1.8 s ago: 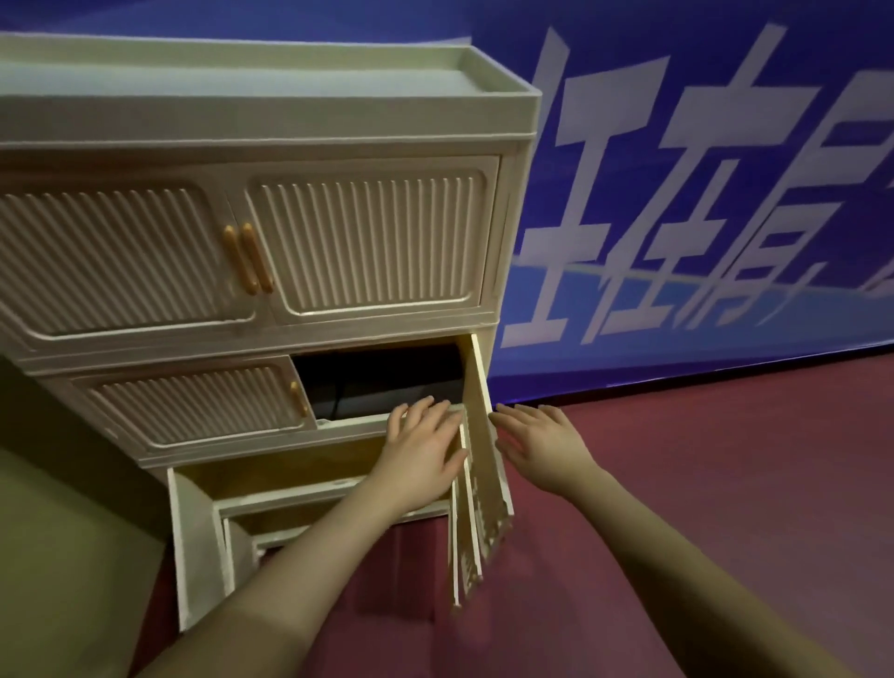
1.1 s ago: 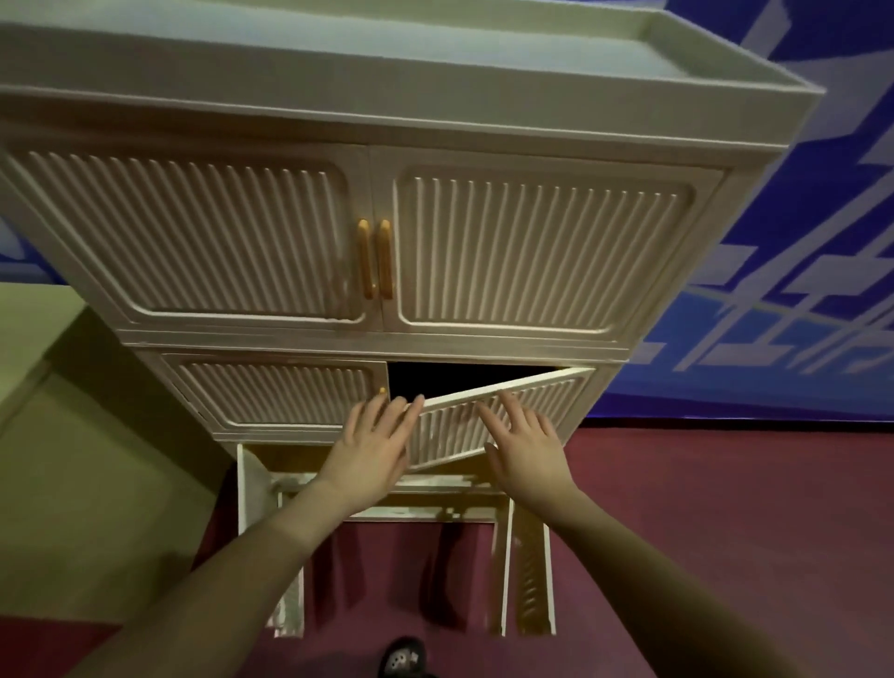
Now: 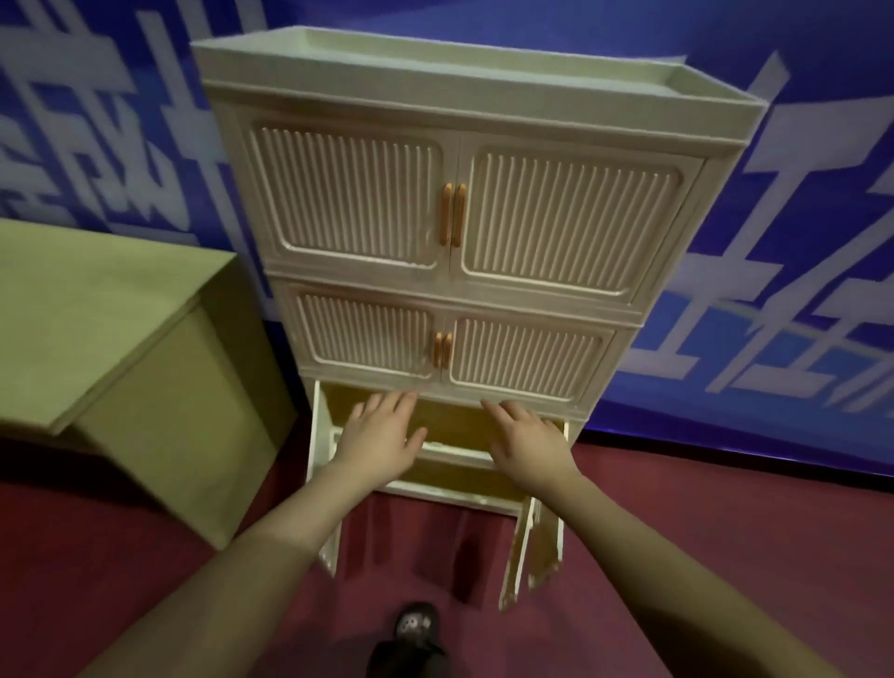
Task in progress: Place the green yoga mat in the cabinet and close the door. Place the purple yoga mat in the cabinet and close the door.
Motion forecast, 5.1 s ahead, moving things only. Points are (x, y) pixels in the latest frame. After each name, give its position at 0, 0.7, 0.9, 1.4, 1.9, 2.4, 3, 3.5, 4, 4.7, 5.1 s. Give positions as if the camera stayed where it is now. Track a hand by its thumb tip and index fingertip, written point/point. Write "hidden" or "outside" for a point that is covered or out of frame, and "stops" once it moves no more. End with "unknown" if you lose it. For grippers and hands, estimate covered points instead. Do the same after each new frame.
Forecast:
left hand: (427, 422)/(417, 380) outside unknown
right hand: (491, 433)/(483, 391) outside outside unknown

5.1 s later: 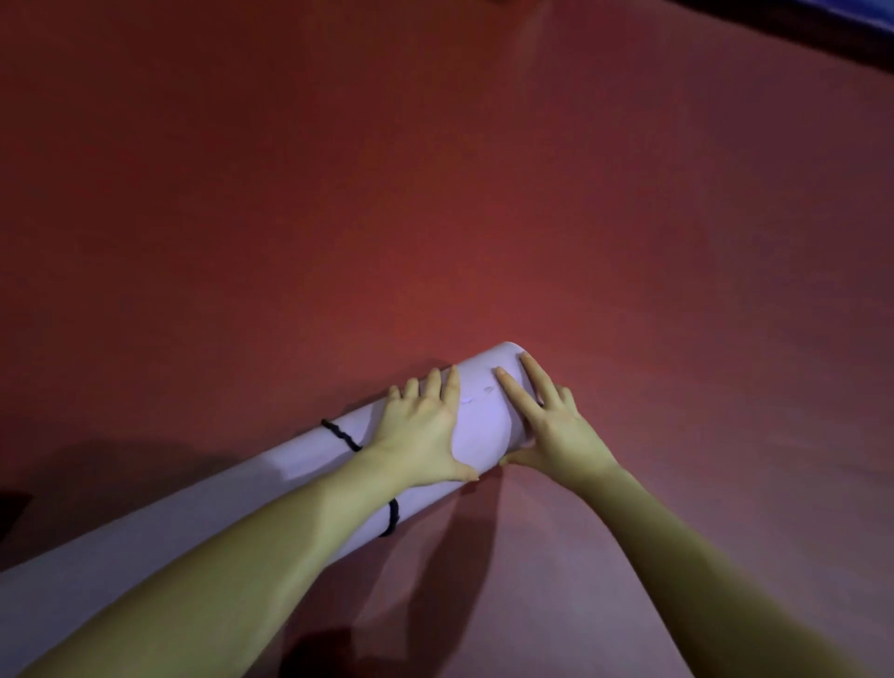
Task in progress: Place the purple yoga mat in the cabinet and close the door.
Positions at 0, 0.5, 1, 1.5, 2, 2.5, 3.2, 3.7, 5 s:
rolled purple yoga mat: (300, 482) (327, 498) (310, 498) (366, 454) (329, 296) hidden hidden hidden outside
left hand: (479, 470)/(452, 357) (422, 486)/(369, 414) (376, 535)/(361, 407) (388, 512)/(410, 386) (317, 432)/(373, 241) unknown
right hand: (493, 456)/(516, 359) (454, 511)/(448, 402) (430, 526)/(432, 415) (455, 526)/(485, 419) (483, 438)/(530, 266) unknown

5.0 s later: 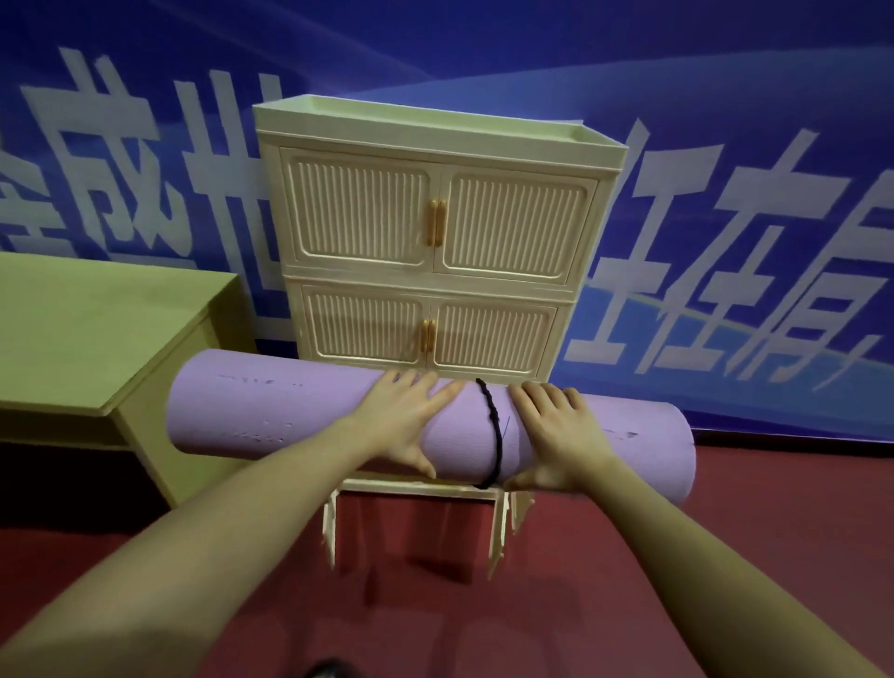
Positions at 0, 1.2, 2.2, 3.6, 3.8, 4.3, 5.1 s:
rolled purple yoga mat: (433, 428) (454, 451) (437, 481) (425, 483) (424, 480) (403, 456) (424, 425)
left hand: (438, 474)/(460, 373) (432, 472)/(473, 435) (416, 502)/(454, 466) (414, 507)/(444, 472) (412, 505)/(442, 469) (402, 485)/(424, 446) (426, 444)/(437, 407)
right hand: (504, 494)/(524, 402) (463, 484)/(506, 474) (438, 521)/(479, 498) (470, 508)/(504, 498) (474, 504)/(509, 495) (443, 496)/(482, 476) (460, 438)/(484, 420)

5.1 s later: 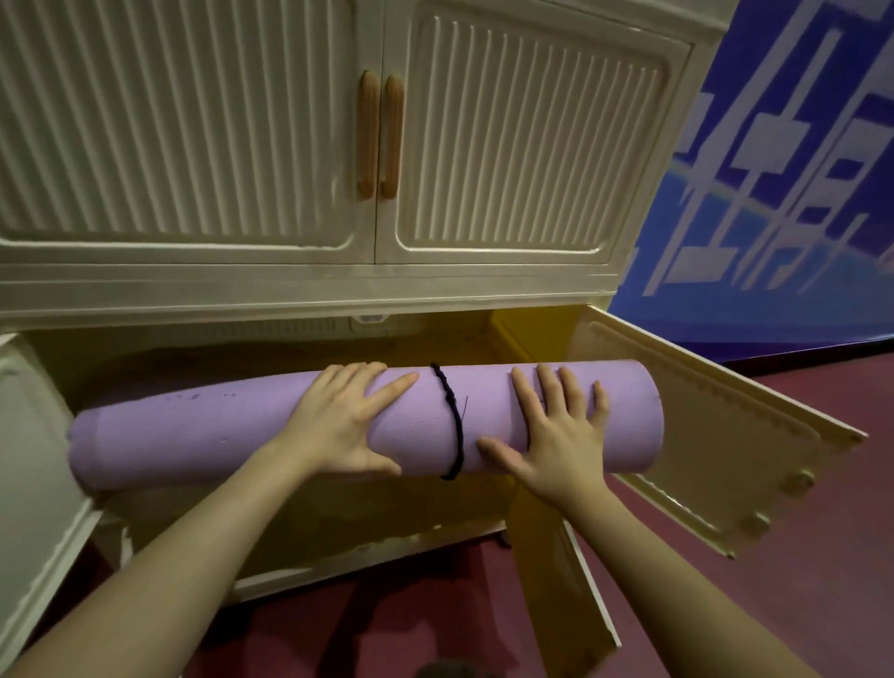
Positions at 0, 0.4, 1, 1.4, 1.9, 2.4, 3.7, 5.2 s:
rolled purple yoga mat: (384, 422) (385, 422) (381, 412) (381, 409) (345, 402) (343, 405) (333, 404) (323, 403)
left hand: (401, 468)/(407, 374) (397, 484)/(419, 380) (395, 451)/(410, 358) (400, 470)/(417, 377) (365, 450)/(382, 369) (391, 468)/(404, 373) (430, 437)/(432, 378) (307, 453)/(279, 413)
right hand: (485, 431)/(520, 379) (493, 471)/(514, 378) (484, 445)/(501, 358) (480, 444)/(506, 368) (454, 434)/(464, 353) (461, 420)/(477, 362) (472, 417)/(488, 382) (367, 440)/(379, 402)

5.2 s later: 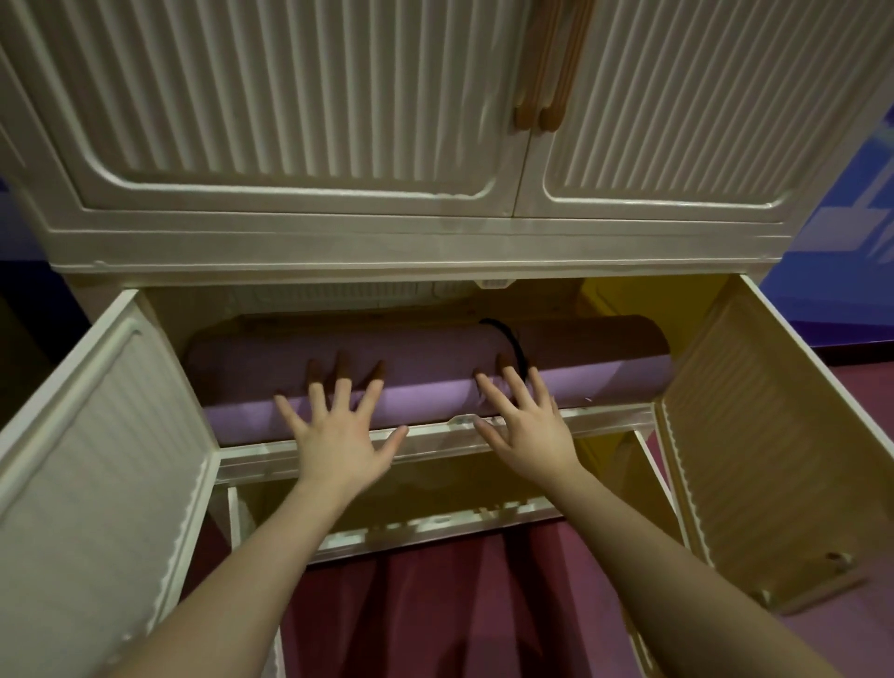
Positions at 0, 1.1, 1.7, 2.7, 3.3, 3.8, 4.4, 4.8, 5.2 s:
rolled purple yoga mat: (426, 375) (604, 300) (604, 300) (604, 300) (604, 300) (604, 300) hidden hidden hidden
cream ribbed cabinet door: (775, 447) (775, 447) (775, 447) (775, 447) (753, 377) (650, 372) (620, 341) (614, 350) (614, 350)
cream ribbed cabinet door: (101, 489) (101, 489) (115, 573) (321, 383) (298, 394) stops
left hand: (408, 427)/(375, 381) outside/(153, 506) outside (410, 387)/(422, 314) (730, 260)/(648, 277) (681, 409)/(638, 335) (559, 350)/(550, 297) (605, 178)/(551, 150) unknown
right hand: (472, 418)/(479, 375) (284, 618)/(327, 488) outside (489, 370)/(471, 339) (807, 350)/(776, 312) (728, 416)/(685, 352) (626, 338)/(597, 270) (740, 255)/(684, 194) unknown

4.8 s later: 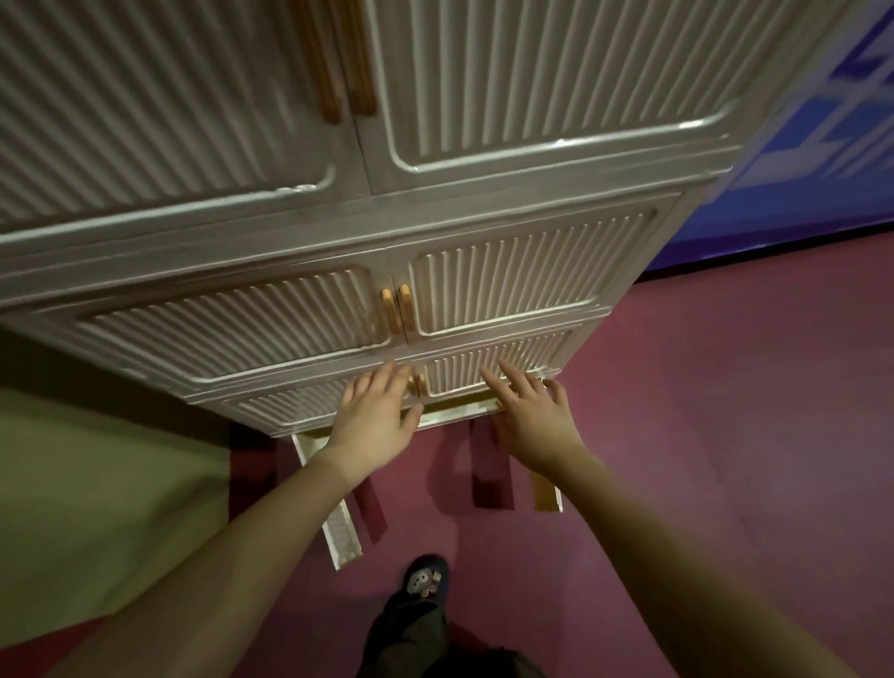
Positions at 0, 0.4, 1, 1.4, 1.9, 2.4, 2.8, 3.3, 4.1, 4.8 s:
left hand: (421, 398)/(408, 353) (405, 569)/(357, 485) outside unknown
right hand: (495, 409)/(484, 362) (502, 507)/(471, 439) outside unknown

